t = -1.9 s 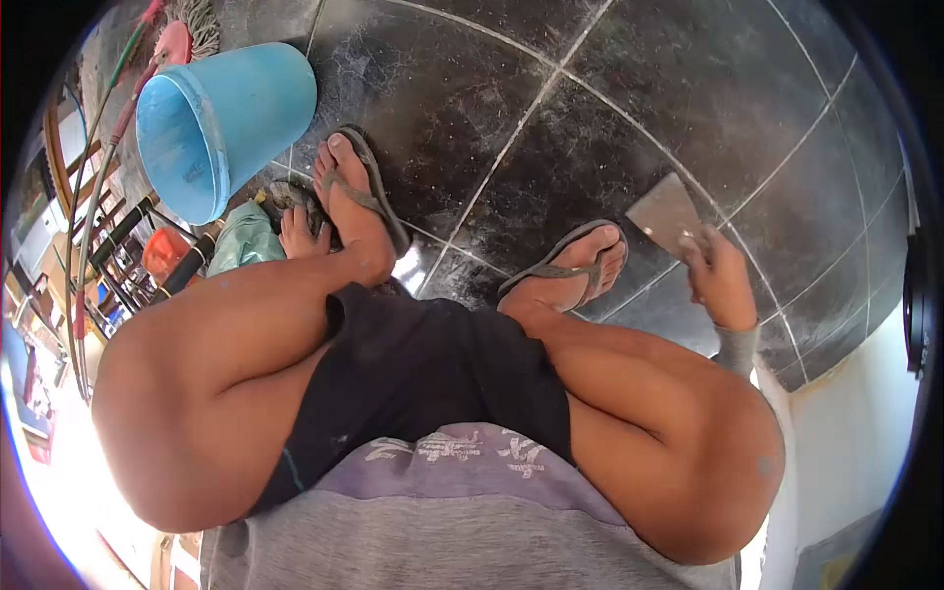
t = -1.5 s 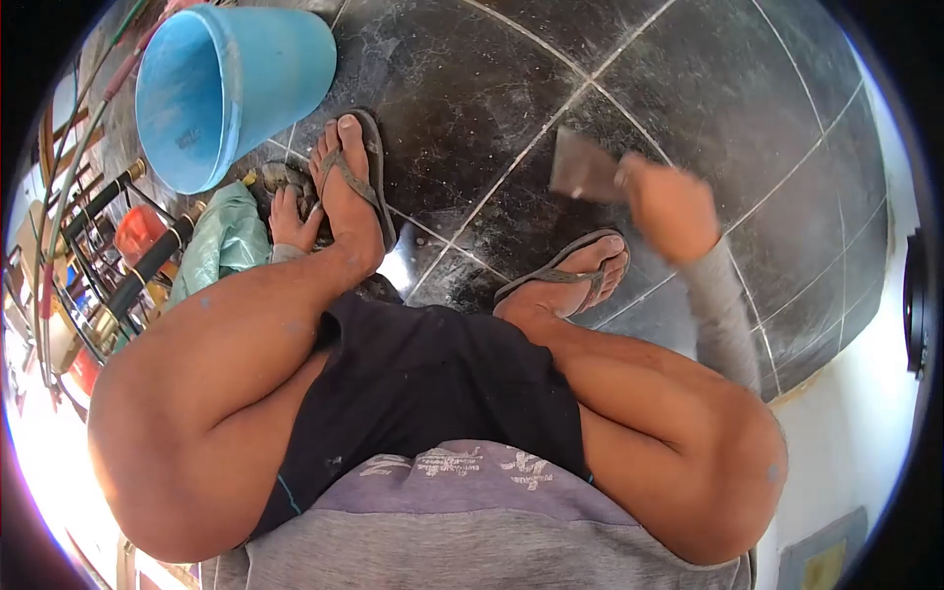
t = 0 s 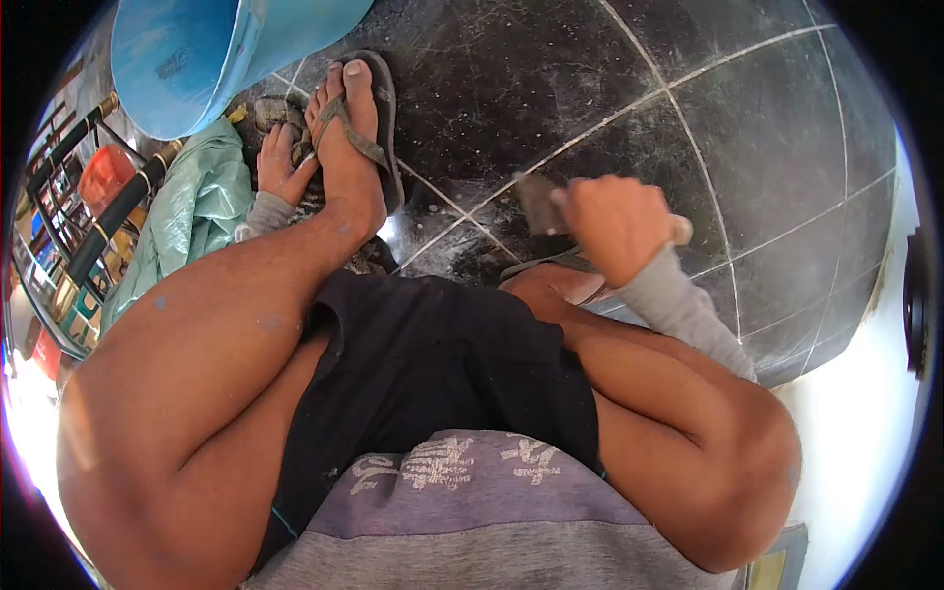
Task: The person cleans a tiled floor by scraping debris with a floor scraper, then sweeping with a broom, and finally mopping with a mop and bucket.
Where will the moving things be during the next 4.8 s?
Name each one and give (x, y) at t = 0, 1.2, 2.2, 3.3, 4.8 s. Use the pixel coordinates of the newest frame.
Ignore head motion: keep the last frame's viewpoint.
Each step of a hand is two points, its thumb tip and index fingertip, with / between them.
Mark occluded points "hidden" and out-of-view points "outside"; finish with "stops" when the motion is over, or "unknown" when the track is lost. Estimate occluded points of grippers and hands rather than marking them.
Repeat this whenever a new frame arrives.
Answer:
metal scraper with wooden handle: (575, 214) (539, 227) (515, 159) (429, 162) (443, 159)
left hand: (365, 138)/(348, 110) (317, 145)/(288, 120) (314, 150)/(292, 126) (197, 138)/(213, 121) (156, 192)/(178, 173)
right hand: (567, 205)/(594, 213) (559, 228)/(575, 222) (490, 147)/(534, 156) (422, 138)/(461, 133) (424, 149)/(461, 144)

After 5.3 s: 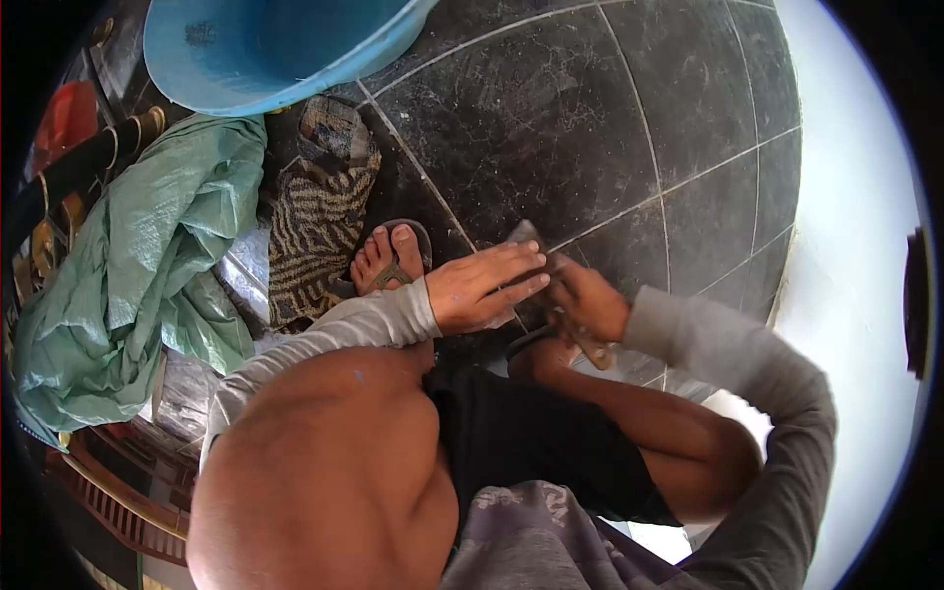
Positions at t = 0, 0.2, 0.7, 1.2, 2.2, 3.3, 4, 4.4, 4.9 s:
metal scraper with wooden handle: (549, 280) (497, 272) (487, 255) (493, 264) (465, 205) (403, 197) (523, 164) (538, 103) (581, 107)
left hand: (506, 309)/(544, 280) (474, 289)/(504, 263) (457, 263)/(481, 235) (466, 246)/(492, 225) (418, 195)/(456, 154) (367, 190)/(394, 147) (483, 143)/(516, 109) (494, 104)/(528, 73) (557, 81)/(580, 59)
right hand: (547, 279)/(544, 275) (506, 272)/(505, 272) (490, 259)/(492, 268) (502, 247)/(506, 260) (467, 177)/(460, 191) (406, 171)/(403, 189) (529, 129)/(511, 136) (542, 94)/(523, 98) (591, 80)/(570, 86)

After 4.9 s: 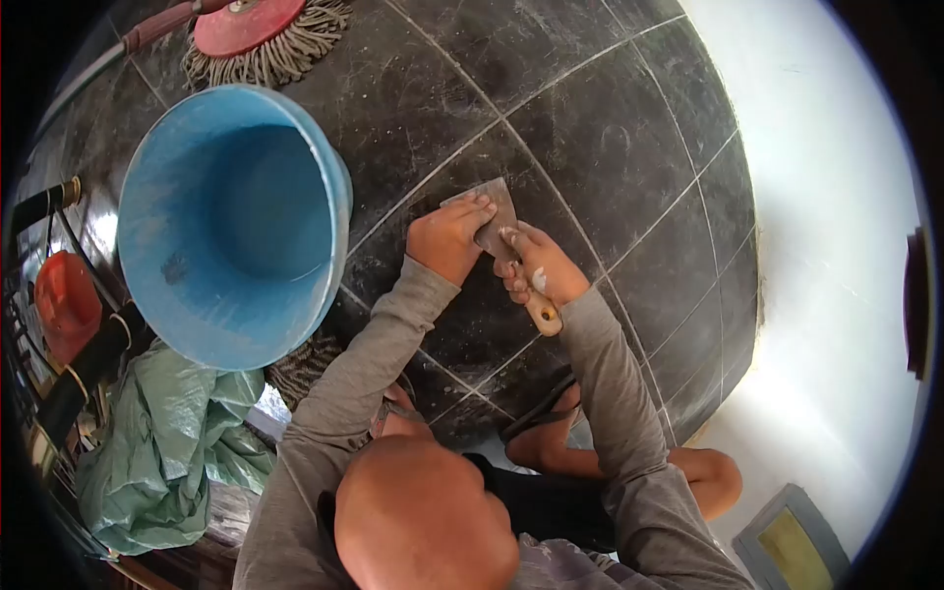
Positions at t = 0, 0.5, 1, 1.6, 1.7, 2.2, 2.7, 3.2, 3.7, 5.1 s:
metal scraper with wooden handle: (503, 246) (506, 202) (562, 266) (559, 320) (557, 329) (580, 309) (593, 317) (553, 379) (501, 403) (426, 361)
left hand: (479, 223)/(493, 197) (474, 188)/(488, 163) (545, 238)/(561, 223) (550, 290)/(570, 279) (548, 297)/(569, 288) (568, 296)/(585, 284) (584, 293)/(600, 288) (542, 351)/(559, 344) (474, 402)/(512, 385) (401, 373)/(432, 350)
right hand: (506, 219)/(490, 228) (505, 183)/(491, 198) (566, 237)/(547, 252) (568, 297)/(554, 300) (571, 300)/(554, 298) (585, 301)/(568, 307) (601, 306)/(590, 309) (562, 362)/(549, 366) (505, 405)/(502, 412) (437, 368)/(443, 371)

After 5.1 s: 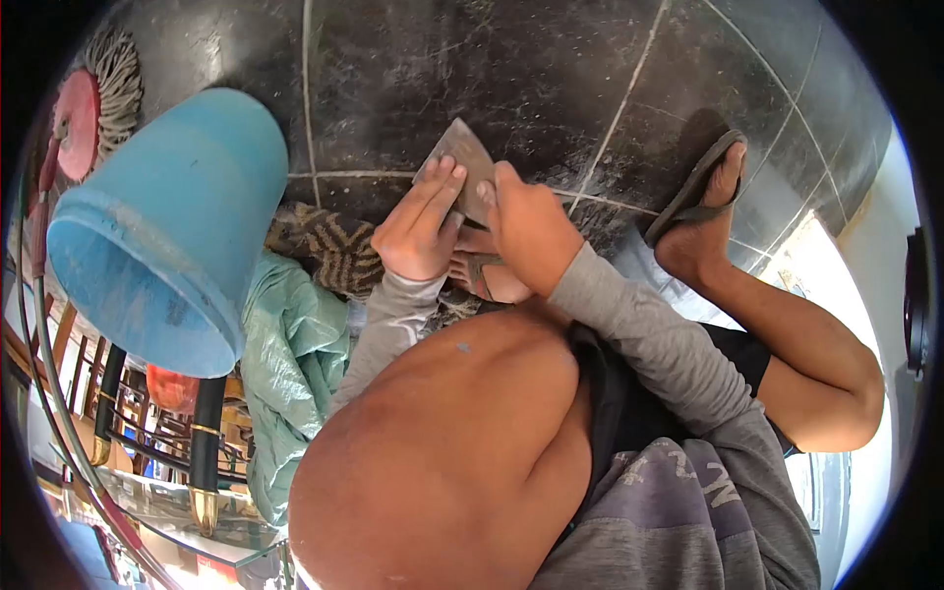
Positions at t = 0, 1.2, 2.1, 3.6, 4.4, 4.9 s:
metal scraper with wooden handle: (475, 195) (488, 193) (459, 194) (609, 182) (599, 155) (603, 139)
left hand: (456, 223)/(470, 179) (456, 215)/(466, 166) (429, 212)/(426, 167) (568, 154)/(608, 134) (564, 145)/(607, 116) (564, 135)/(611, 105)
right hand: (491, 198)/(507, 196) (492, 194)/(511, 190) (456, 191)/(476, 188) (614, 149)/(598, 159) (610, 132)/(590, 143) (614, 124)/(593, 134)

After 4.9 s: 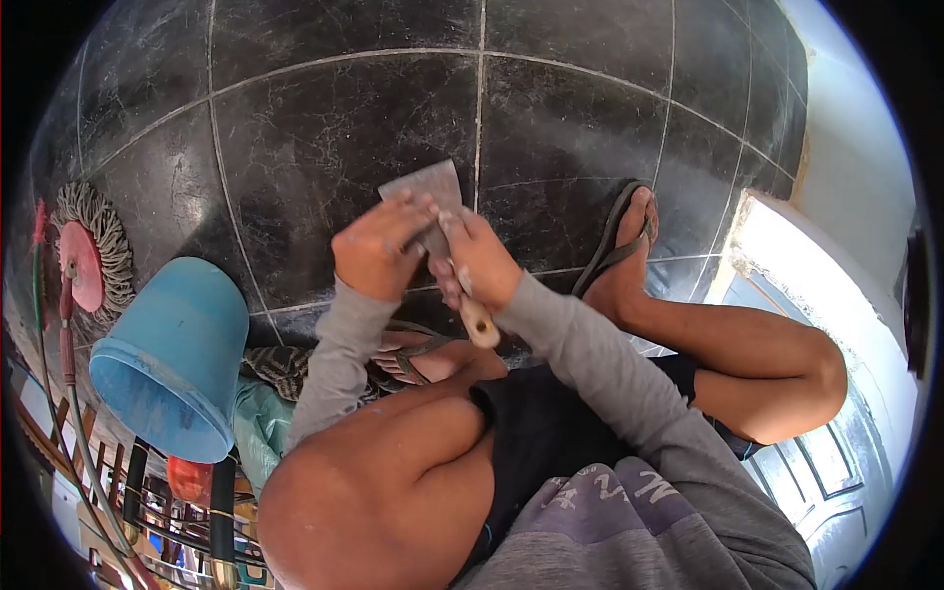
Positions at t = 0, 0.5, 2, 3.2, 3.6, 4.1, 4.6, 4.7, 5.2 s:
metal scraper with wooden handle: (443, 242) (561, 173) (669, 87) (715, 128) (641, 23) outside (572, 114) (580, 153) (519, 151)
broom with multicolored bristles: (46, 383) (46, 383) (46, 383) (46, 383) (46, 383) (46, 383) (99, 507) (89, 473) hidden
left hand: (413, 250)/(436, 214) (545, 164)/(566, 146) (605, 126)/(646, 99) (343, 417)/(329, 415) (392, 415)/(375, 411) (362, 432)/(342, 427) unknown
right hand: (449, 225)/(436, 240) (573, 150)/(561, 171) (690, 71)/(689, 85) (723, 154)/(752, 146) (734, 59)/(729, 31) outside (621, 154)/(619, 130) (633, 200)/(633, 177) (702, 169)/(714, 135)

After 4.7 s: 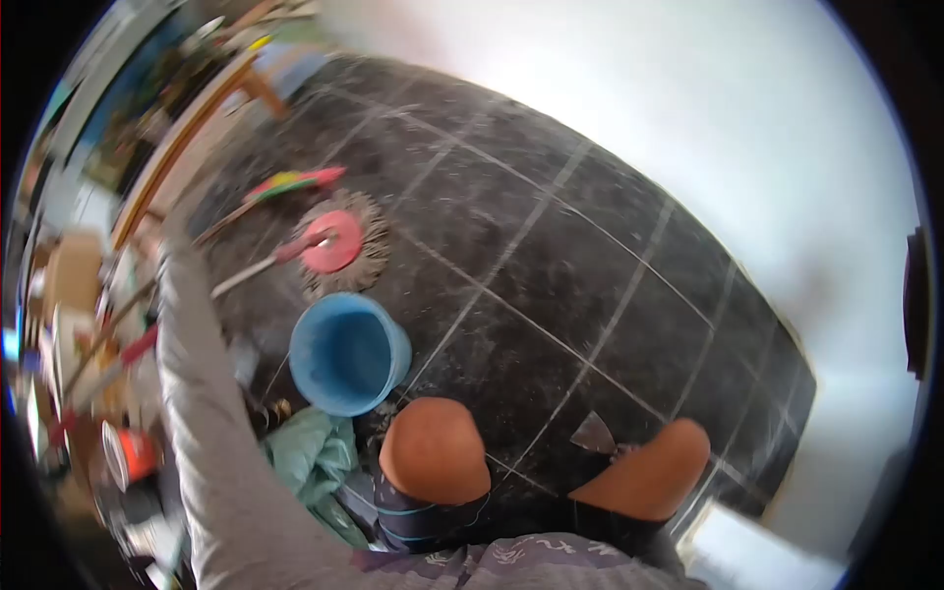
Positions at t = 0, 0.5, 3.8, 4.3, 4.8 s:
metal scraper with wooden handle: (605, 441) (574, 428) stops
broom with multicolored bristles: (165, 268) (276, 128) (718, 456) (768, 396) hidden
left hand: (168, 176)/(180, 185) (247, 76)/(248, 90) (860, 319)/(840, 325) unknown
right hand: (619, 459)/(625, 449) (653, 436)/(663, 422) (678, 498)/(677, 499) (746, 446)/(744, 448) unknown

